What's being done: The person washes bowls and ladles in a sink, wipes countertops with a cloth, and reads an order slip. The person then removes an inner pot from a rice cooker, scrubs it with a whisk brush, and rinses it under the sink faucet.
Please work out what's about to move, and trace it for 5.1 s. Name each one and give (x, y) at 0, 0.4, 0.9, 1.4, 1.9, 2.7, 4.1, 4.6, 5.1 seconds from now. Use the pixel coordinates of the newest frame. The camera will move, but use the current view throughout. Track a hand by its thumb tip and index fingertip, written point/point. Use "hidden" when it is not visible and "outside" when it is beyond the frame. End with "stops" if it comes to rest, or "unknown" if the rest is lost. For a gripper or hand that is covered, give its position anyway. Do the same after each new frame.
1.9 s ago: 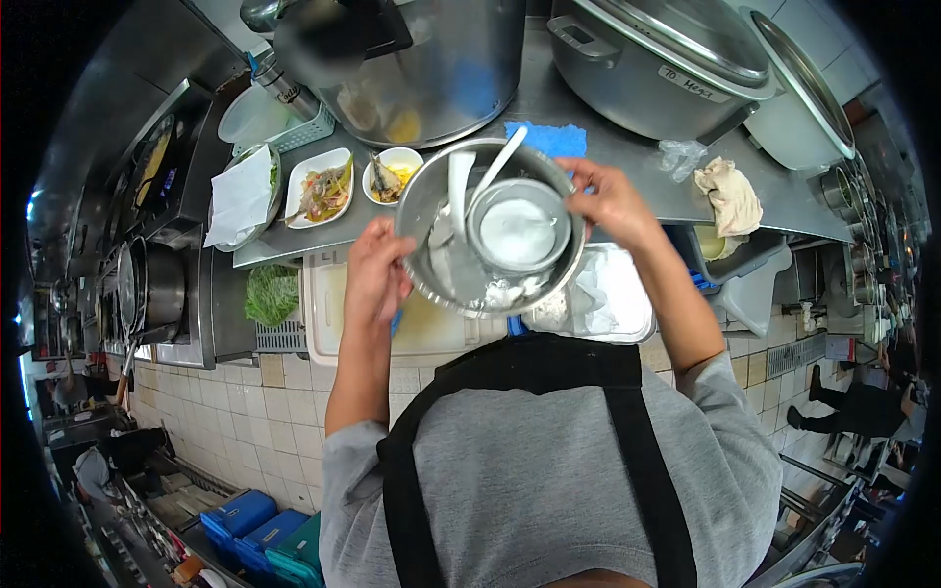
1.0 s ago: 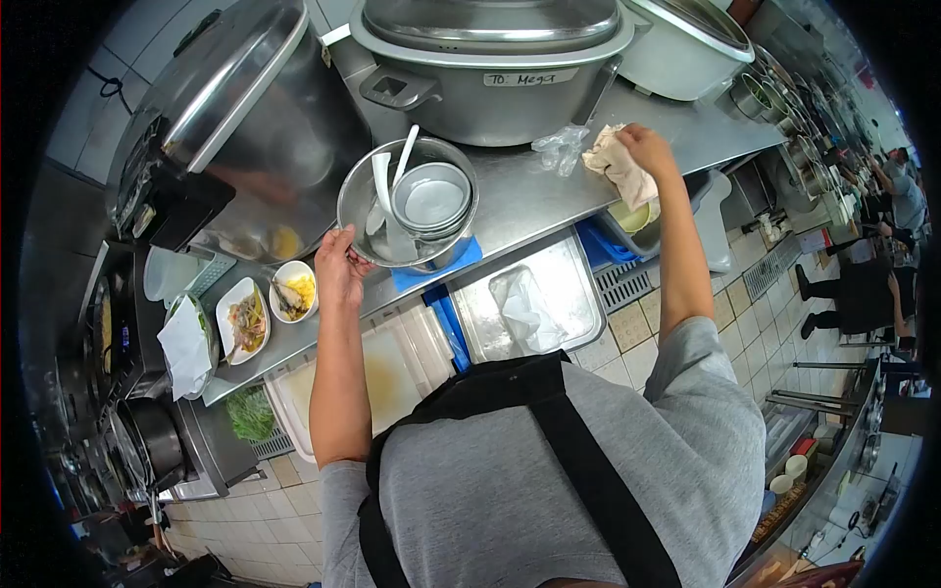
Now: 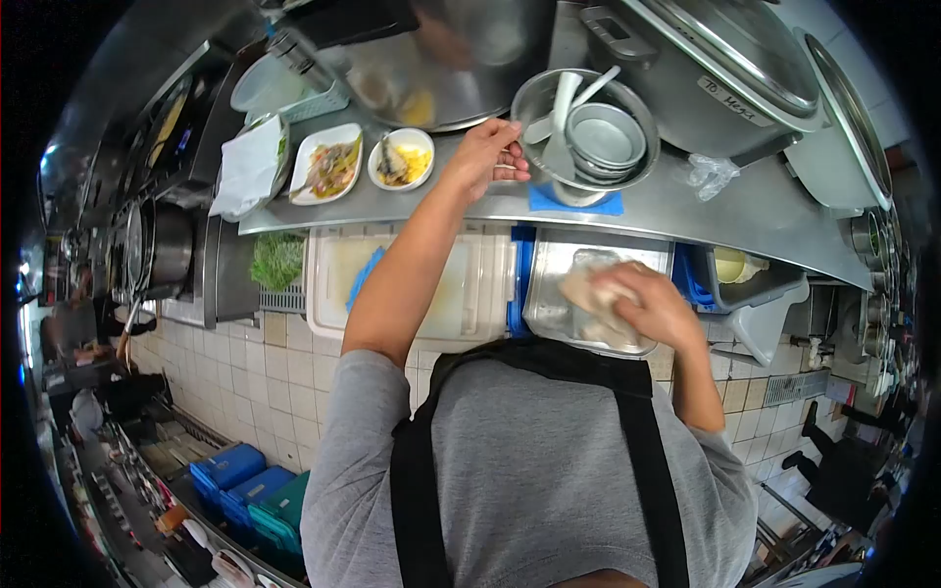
beige cloth: (600, 298) (475, 185) (787, 216) (796, 53) (796, 53) (796, 53) (796, 53) (796, 53) hidden
crumpled blue rag: (363, 276) (377, 282) (402, 277) (499, 333) (434, 301) (456, 317) (439, 284) hidden hidden
plastic-wrapped white packet: (598, 292) (598, 292) (598, 292) (598, 292) (598, 292) (598, 292) (587, 288) (645, 357) (707, 518)
left hand: (516, 122)/(516, 136) (391, 277)/(373, 254) (423, 305)/(410, 284) (489, 366)/(493, 349) (450, 329)/(450, 313) (498, 325)/(505, 303) (587, 309)/(573, 292) (653, 368)/(652, 365) (710, 532)/(710, 526)
right hand: (623, 302)/(602, 276) (459, 225)/(448, 213) (824, 234)/(822, 209) (816, 59)/(812, 33) (785, 205)/(789, 185) (456, 371)/(451, 355) (608, 455)/(611, 451) (588, 507)/(585, 505) (675, 543)/(687, 540)

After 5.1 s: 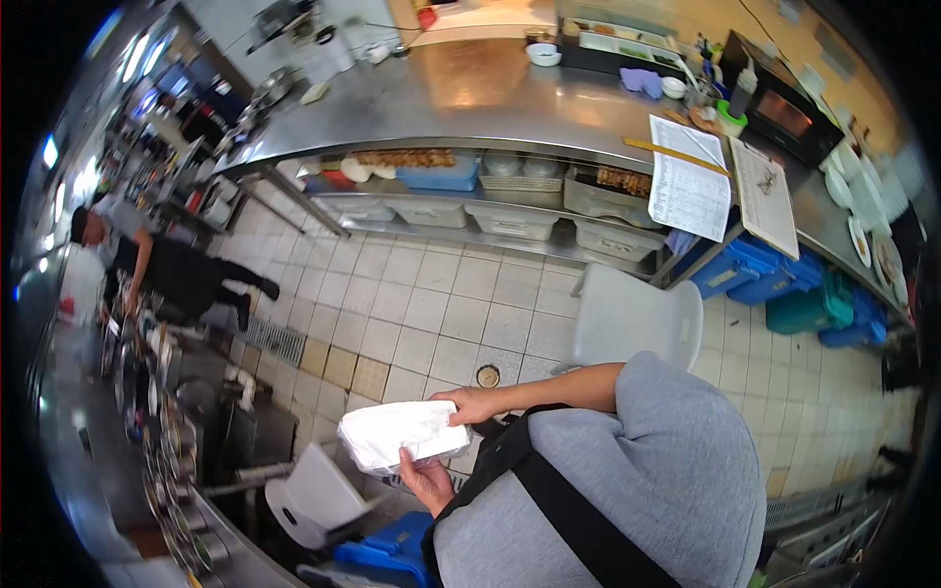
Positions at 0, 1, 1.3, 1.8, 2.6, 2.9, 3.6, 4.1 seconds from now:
left hand: (403, 451)/(399, 436) (456, 137)/(464, 107) unknown
right hand: (451, 425)/(427, 407) (579, 182)/(581, 178) (599, 194)/(601, 194) (600, 210)/(603, 211) (521, 183)/(520, 184) (443, 135)/(444, 136) (435, 103)/(438, 94) (431, 102)/(435, 93)

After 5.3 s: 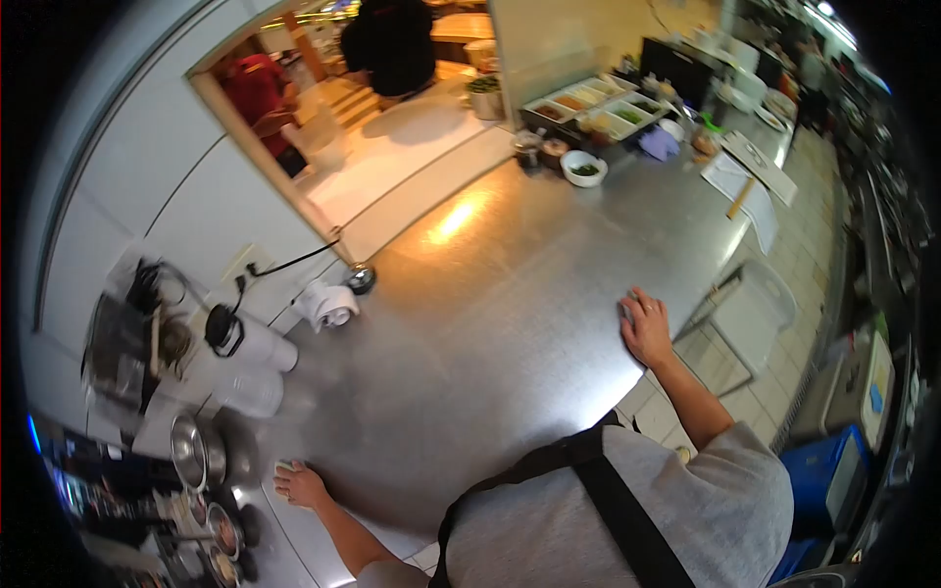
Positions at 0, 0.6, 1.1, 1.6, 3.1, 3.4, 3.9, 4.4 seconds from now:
folded pale yellow cloth: (287, 478) (576, 364) (416, 320) (656, 239) (312, 370) stops
left hand: (295, 465)/(277, 470) (589, 395)/(602, 370) (440, 325)/(422, 305) (672, 255)/(673, 234) (332, 365)/(312, 358) (438, 419)/(437, 410) (450, 553)/(441, 547) (696, 507)/(693, 511)
right hand: (626, 321)/(624, 303) (632, 316)/(635, 302) (629, 318)/(633, 301) (689, 288)/(679, 300) (574, 317)/(568, 307) (577, 316)/(573, 305) (480, 452)/(472, 450) (595, 499)/(585, 502)

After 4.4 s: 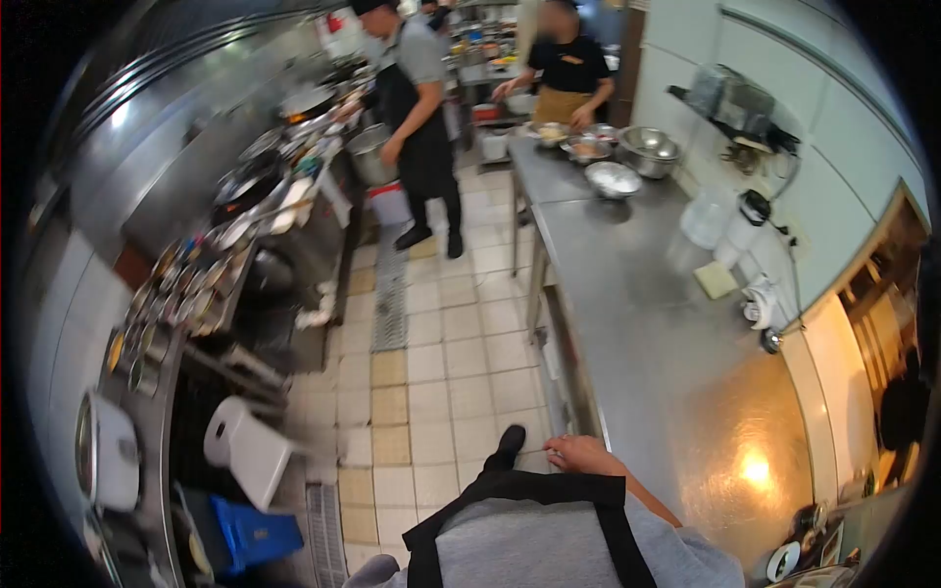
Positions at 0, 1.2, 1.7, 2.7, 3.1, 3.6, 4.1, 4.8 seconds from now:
left hand: (411, 540)/(406, 535) outside (336, 580)/(336, 571) (438, 543)/(442, 532) (502, 494)/(509, 480) (650, 437)/(654, 416) stops
right hand: (552, 457)/(551, 449) (340, 567)/(341, 562) outside outside outside outside (678, 582)/(676, 586) (683, 580)/outside

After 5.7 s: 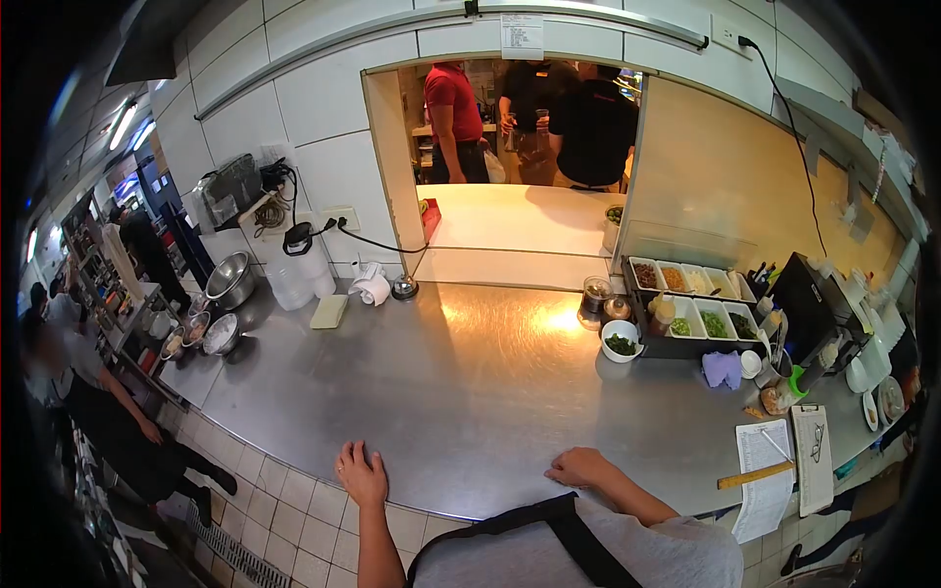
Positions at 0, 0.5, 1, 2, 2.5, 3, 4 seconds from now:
white paper order slip: (522, 37) (522, 37) (522, 37) (522, 37) (521, 41) (463, 434) (615, 428)
left hand: (375, 457)/(359, 445) (375, 457)/(360, 444) (376, 455)/(359, 441) (423, 450)/(411, 434) (423, 444)/(412, 427) (454, 449)/(438, 422) (596, 438)/(593, 412)
right hand: (547, 473)/(561, 475) (543, 290)/(539, 286) (526, 52)/(532, 58) (539, 87)/(539, 91) (542, 61)/(534, 64) (495, 461)/(487, 455) (631, 429)/(630, 429)

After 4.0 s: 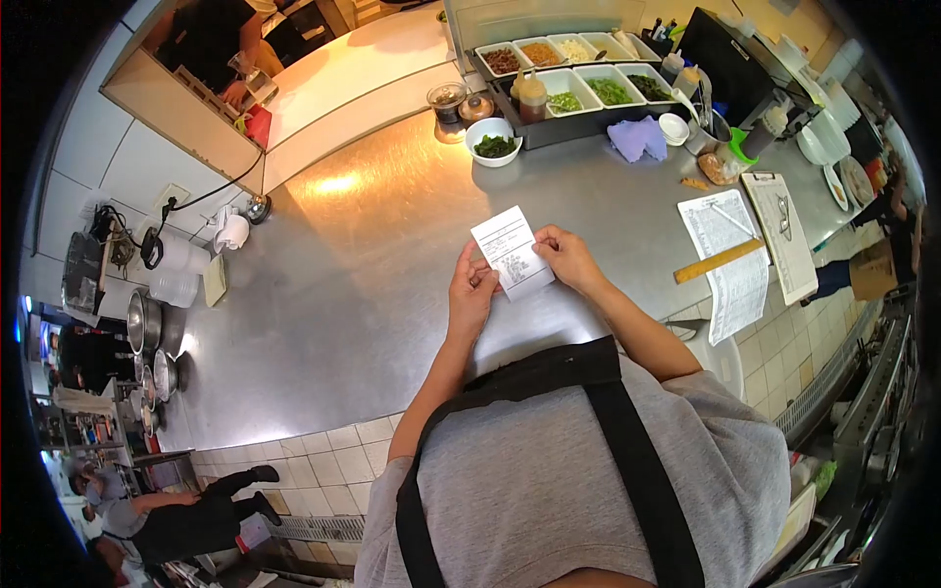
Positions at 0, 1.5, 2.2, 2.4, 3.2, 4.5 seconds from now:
white paper order slip: (512, 253) (565, 181) (565, 183) (565, 182) (562, 183) (532, 156)
left hand: (494, 273)/(478, 242) (549, 190)/(558, 172) (550, 191)/(559, 173) (550, 192)/(558, 173) (549, 192)/(556, 175) (521, 164)/(523, 145)
right hand: (536, 246)/(536, 245) (713, 96)/(711, 101) (720, 103)/(720, 109) (724, 104)/(725, 111) (726, 108)/(729, 113) (547, 117)/(545, 107)

